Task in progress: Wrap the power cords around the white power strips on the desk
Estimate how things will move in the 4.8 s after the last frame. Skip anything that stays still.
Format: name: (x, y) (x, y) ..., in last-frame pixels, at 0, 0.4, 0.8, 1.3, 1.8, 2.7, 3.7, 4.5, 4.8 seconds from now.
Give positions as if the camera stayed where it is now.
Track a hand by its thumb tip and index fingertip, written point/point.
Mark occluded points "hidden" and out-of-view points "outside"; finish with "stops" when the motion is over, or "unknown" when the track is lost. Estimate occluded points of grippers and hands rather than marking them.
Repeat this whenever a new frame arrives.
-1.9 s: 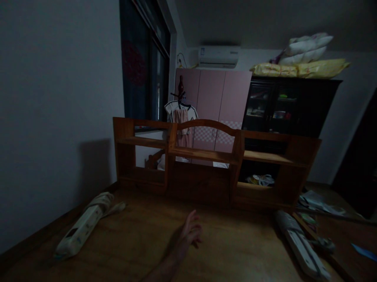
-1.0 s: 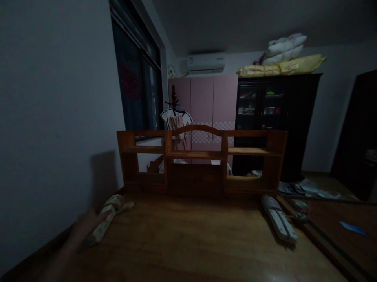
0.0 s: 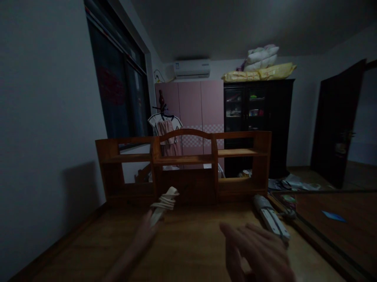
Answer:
white power strip with cord: (161, 208) (197, 218) (199, 224) (210, 253) (193, 214) (200, 226) (202, 225) (198, 221) (184, 214)
left hand: (161, 218)/(160, 211) (187, 233)/(196, 209) (188, 237)/(199, 214) (204, 257)/(218, 247) (190, 226)/(186, 210) (193, 236)/(195, 214) (195, 236)/(198, 214) (190, 234)/(198, 210) (185, 214)/(177, 201)

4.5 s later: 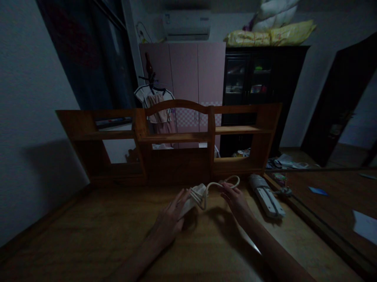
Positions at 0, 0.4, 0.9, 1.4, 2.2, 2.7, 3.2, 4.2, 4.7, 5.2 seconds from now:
white power strip with cord: (190, 203) (174, 197) (184, 205) (188, 213) (176, 200) (174, 199) (191, 226) (184, 216) (188, 224) (162, 195)
left hand: (181, 216)/(190, 192) (175, 197)/(166, 182) (183, 204)/(175, 187) (187, 215)/(184, 194) (176, 199)/(180, 193) (176, 198)/(169, 184) (186, 228)/(197, 214) (183, 225)/(190, 214) (188, 229)/(194, 219) (169, 194)/(166, 190)
right hand: (225, 186)/(223, 186) (218, 188)/(212, 190) (205, 200)/(200, 199) (215, 191)/(209, 195) (219, 187)/(213, 190) (212, 194)/(208, 202) (213, 193)/(206, 203) (215, 193)/(215, 199) (224, 187)/(221, 187) (218, 190)/(216, 192)

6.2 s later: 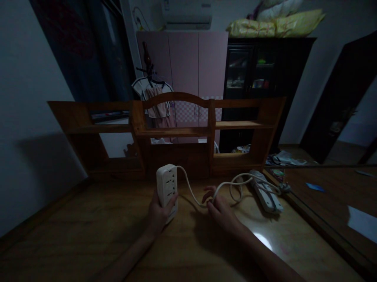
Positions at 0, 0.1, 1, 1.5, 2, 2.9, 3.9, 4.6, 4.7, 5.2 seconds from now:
white power strip with cord: (168, 192) (168, 192) (168, 191) (170, 193) (176, 191) (194, 217) (192, 209) (190, 224) (190, 227) (183, 235)
left hand: (176, 195)/(168, 187) (175, 194)/(169, 187) (174, 192)/(169, 188) (176, 194)/(170, 185) (180, 200)/(176, 185) (186, 218)/(199, 205) (192, 219)/(189, 188) (185, 209)/(190, 217) (187, 216)/(193, 219) (184, 228)/(191, 224)
right hand: (209, 202)/(205, 194) (209, 204)/(204, 193) (208, 210)/(194, 199) (206, 204)/(196, 196) (202, 204)/(198, 202) (209, 200)/(201, 195) (209, 192)/(205, 191) (208, 194)/(203, 194) (207, 194)/(203, 194) (202, 210)/(199, 206)

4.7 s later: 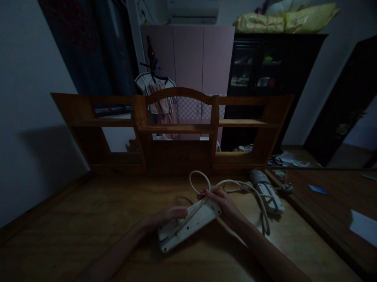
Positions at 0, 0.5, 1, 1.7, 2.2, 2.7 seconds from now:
white power strip with cord: (190, 223) (183, 231) (181, 212) (173, 209) (137, 195) outside
left hand: (187, 213)/(193, 216) (184, 224)/(191, 221) (180, 203)/(190, 209) (176, 201)/(185, 203) (145, 172)/(161, 170) outside/(46, 140)
right hand: (209, 192)/(204, 192) (203, 207)/(200, 203) (209, 190)/(202, 194) (202, 198)/(198, 204) (170, 151)/(173, 164) outside

